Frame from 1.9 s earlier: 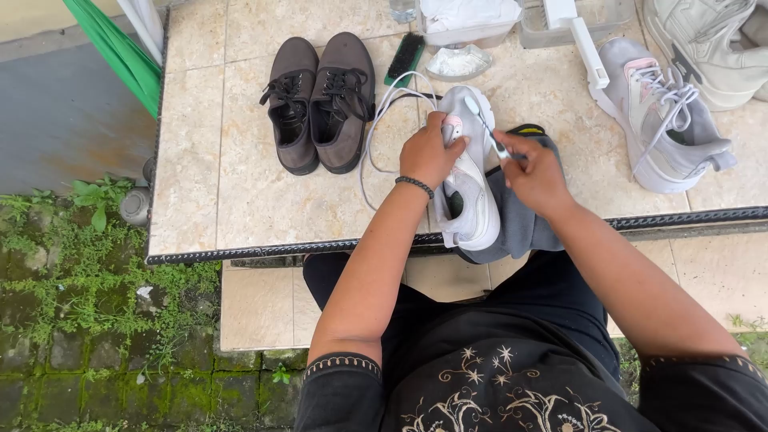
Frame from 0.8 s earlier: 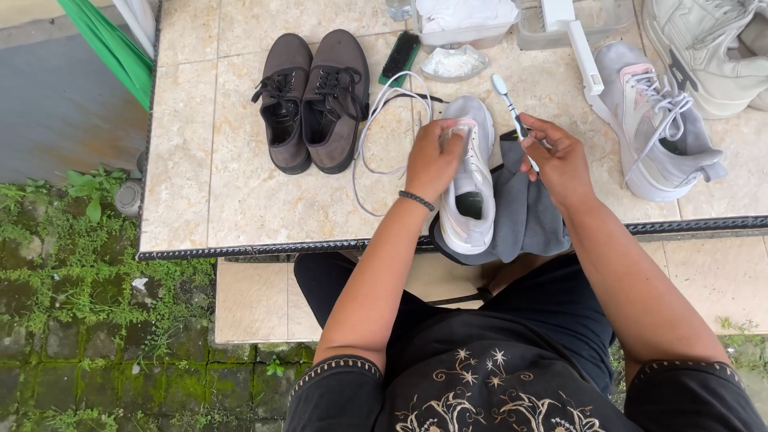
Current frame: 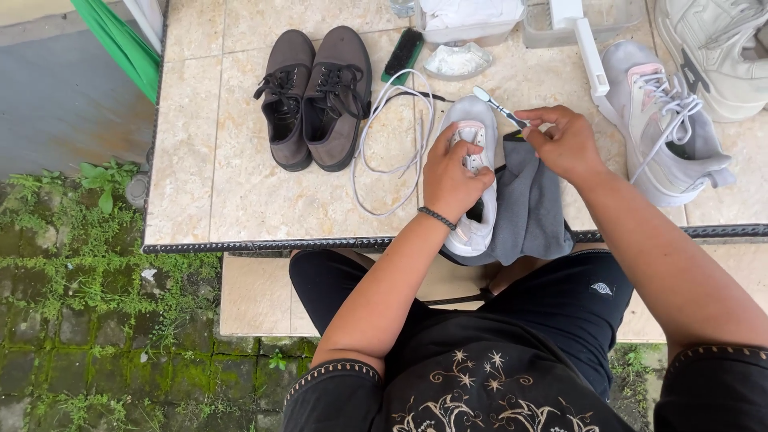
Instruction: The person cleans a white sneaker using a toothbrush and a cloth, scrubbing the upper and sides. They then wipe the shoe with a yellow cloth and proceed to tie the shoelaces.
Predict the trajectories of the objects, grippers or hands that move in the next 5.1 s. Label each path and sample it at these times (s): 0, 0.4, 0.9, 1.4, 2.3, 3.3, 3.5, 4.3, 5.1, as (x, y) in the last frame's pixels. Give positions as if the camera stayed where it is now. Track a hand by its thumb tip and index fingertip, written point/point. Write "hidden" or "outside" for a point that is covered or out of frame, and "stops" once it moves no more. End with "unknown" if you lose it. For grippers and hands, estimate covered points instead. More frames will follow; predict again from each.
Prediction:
white and black toothbrush: (508, 114) (488, 115) (467, 127) (477, 100) (498, 65) (487, 97) (511, 76) (509, 105) (504, 121)
left hand: (484, 171)/(478, 153) (489, 166)/(495, 153) (491, 168)/(501, 158) (495, 166)/(509, 169) (494, 166)/(505, 175) (493, 163)/(507, 166) (500, 165)/(505, 166) (496, 163)/(503, 164) (492, 163)/(502, 165)
right hand: (528, 130)/(519, 114) (518, 126)/(502, 117) (495, 124)/(478, 122) (504, 101)/(491, 94) (549, 44)/(512, 63) (531, 92)/(500, 94) (545, 85)/(529, 78) (538, 115)/(529, 108) (528, 134)/(522, 121)

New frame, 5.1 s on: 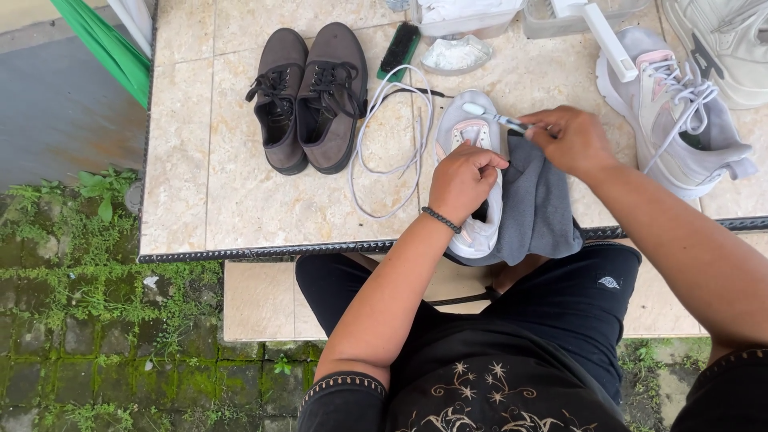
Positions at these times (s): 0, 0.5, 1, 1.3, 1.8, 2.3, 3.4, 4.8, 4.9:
white unlaced sneaker with pink trim: (472, 174) (471, 176) (471, 176) (470, 176) (470, 177) (470, 177) (469, 176) (455, 174) (454, 175)
white and black toothbrush: (504, 121) (511, 122) (522, 123) (491, 121) (494, 113) (506, 101) (522, 157) (482, 191) (484, 170)
left hand: (492, 165)/(503, 167) (494, 168)/(504, 169) (494, 170)/(504, 170) (492, 169)/(502, 169) (489, 167)/(504, 169) (489, 168)/(504, 170) (475, 167)/(462, 155) (451, 174)/(439, 152) (450, 175)/(440, 153)
right hand: (529, 134)/(522, 121) (538, 135)/(529, 122) (558, 133)/(545, 123) (519, 124)/(506, 115) (520, 116)/(503, 112) (534, 109)/(520, 98) (537, 178)/(529, 154) (501, 229)/(492, 201) (502, 205)/(493, 180)

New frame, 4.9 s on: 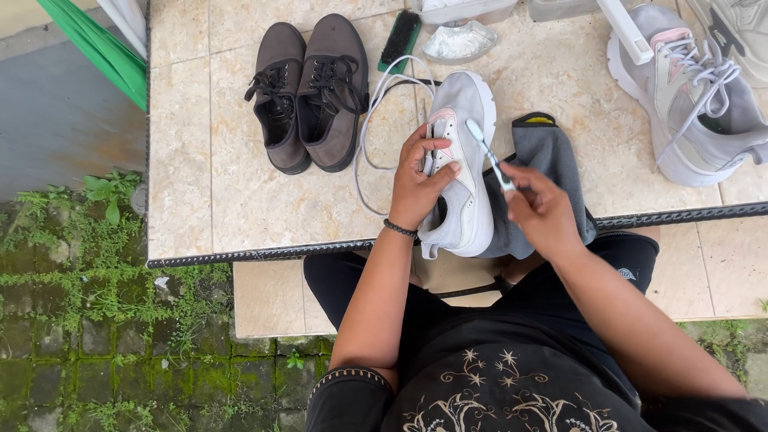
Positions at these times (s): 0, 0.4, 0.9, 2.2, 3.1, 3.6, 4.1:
white and black toothbrush: (493, 160) (492, 189) (494, 171) (494, 177) (485, 144) (495, 152) (486, 170)
left hand: (458, 166)/(446, 143) (456, 165)/(445, 143) (454, 166)/(445, 145) (457, 165)/(445, 141) (454, 166)/(441, 144) (447, 164)/(436, 141) (456, 182)/(427, 138)
right hand: (512, 195)/(503, 169) (513, 229)/(501, 202) (515, 207)/(505, 180) (519, 209)/(506, 184) (509, 176)/(494, 154) (520, 184)/(507, 160) (508, 198)/(498, 179)

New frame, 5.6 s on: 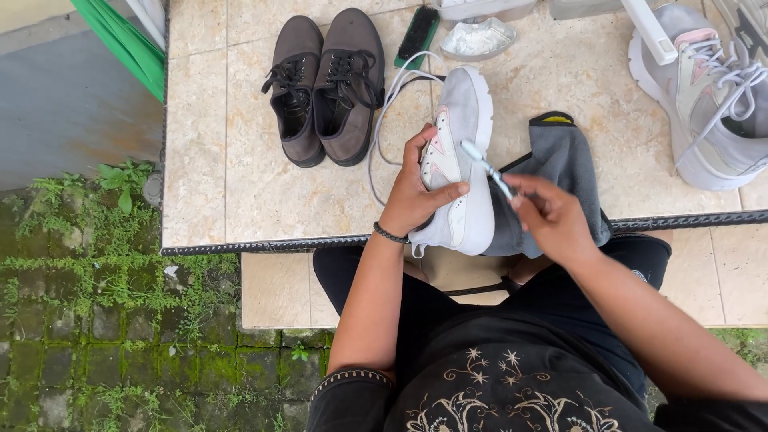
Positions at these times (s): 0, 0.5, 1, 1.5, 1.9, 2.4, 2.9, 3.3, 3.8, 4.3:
white and black toothbrush: (494, 174) (496, 199) (496, 192) (497, 144) (503, 86) (498, 193) (492, 165) (488, 192) (488, 165) (489, 157)
left hand: (468, 189)/(435, 132) (436, 158)/(429, 130) (433, 145)/(429, 114) (441, 144)/(437, 112) (444, 145)/(439, 113) (442, 139)/(441, 130) (445, 135)/(442, 143) stops
right hand: (519, 200)/(509, 181) (518, 224)/(505, 202) (521, 216)/(507, 195) (524, 168)/(513, 147) (529, 109)/(516, 90) (531, 211)/(514, 194) (527, 177)/(509, 164) (525, 195)/(503, 186) (522, 174)/(505, 163) (523, 166)/(504, 154)

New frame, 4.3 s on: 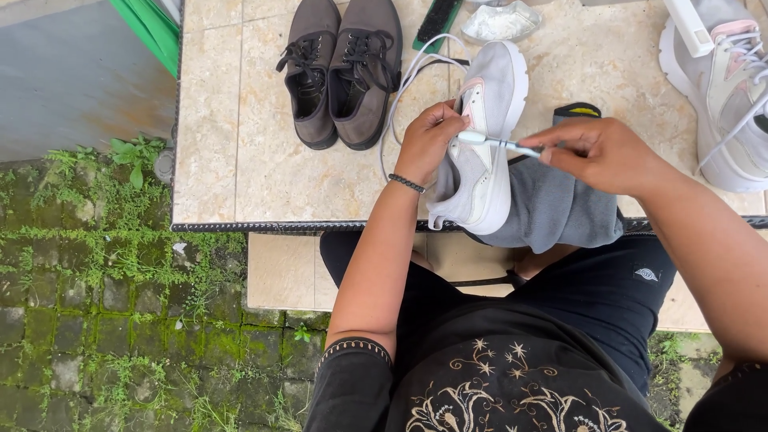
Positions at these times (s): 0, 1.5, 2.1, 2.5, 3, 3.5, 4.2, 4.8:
white and black toothbrush: (506, 145) (500, 212) (497, 224) (493, 216) (501, 210) (527, 178) (527, 127) (525, 167)
left hand: (467, 121)/(462, 128) (460, 122)/(453, 132) (462, 119)/(453, 132) (464, 119)/(462, 127) (463, 123)/(457, 132) (465, 119)/(457, 131) (460, 109)/(456, 134) (453, 111)/(449, 133)
right hand: (541, 156)/(522, 143) (531, 218)/(513, 208) (526, 229)/(506, 220) (517, 217)/(506, 209) (527, 213)/(513, 202) (563, 190)/(551, 171) (555, 142)/(546, 126) (557, 172)/(541, 164)

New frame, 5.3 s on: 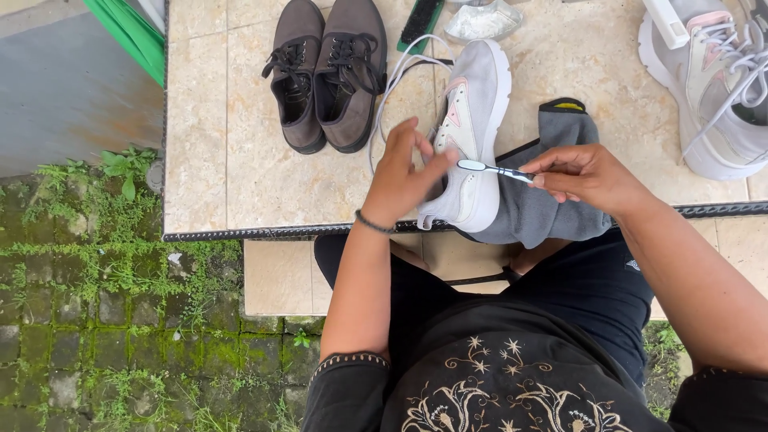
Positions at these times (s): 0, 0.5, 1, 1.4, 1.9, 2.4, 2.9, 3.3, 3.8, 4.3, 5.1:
white unlaced sneaker with pink trim: (473, 137) (477, 124) (494, 111) (488, 98) (486, 91) (490, 92) (510, 92) (524, 70) (508, 82) (497, 83) (476, 92)
white and black toothbrush: (506, 173) (499, 157) (525, 102) (518, 106) (498, 148) (504, 128) (527, 137) (550, 171) (532, 196) (532, 180) (511, 46)
left hand: (452, 155)/(430, 161) (446, 168)/(428, 175) (451, 151)/(442, 152) (448, 133)/(440, 133) (429, 104)/(433, 108) (431, 101)/(438, 101) (469, 129)/(478, 109) (501, 127)/(499, 117) (513, 155)/(504, 152) (512, 155)/(504, 153) (518, 171)/(509, 173)
right hand: (534, 183)/(521, 173) (528, 171)/(514, 155) (545, 127)/(540, 112) (542, 136)/(534, 116) (519, 169)/(509, 146) (526, 153)/(517, 132) (543, 170)/(532, 140) (553, 205)/(555, 163) (531, 225)/(536, 190) (539, 209)/(535, 172) (521, 66)/(514, 43)

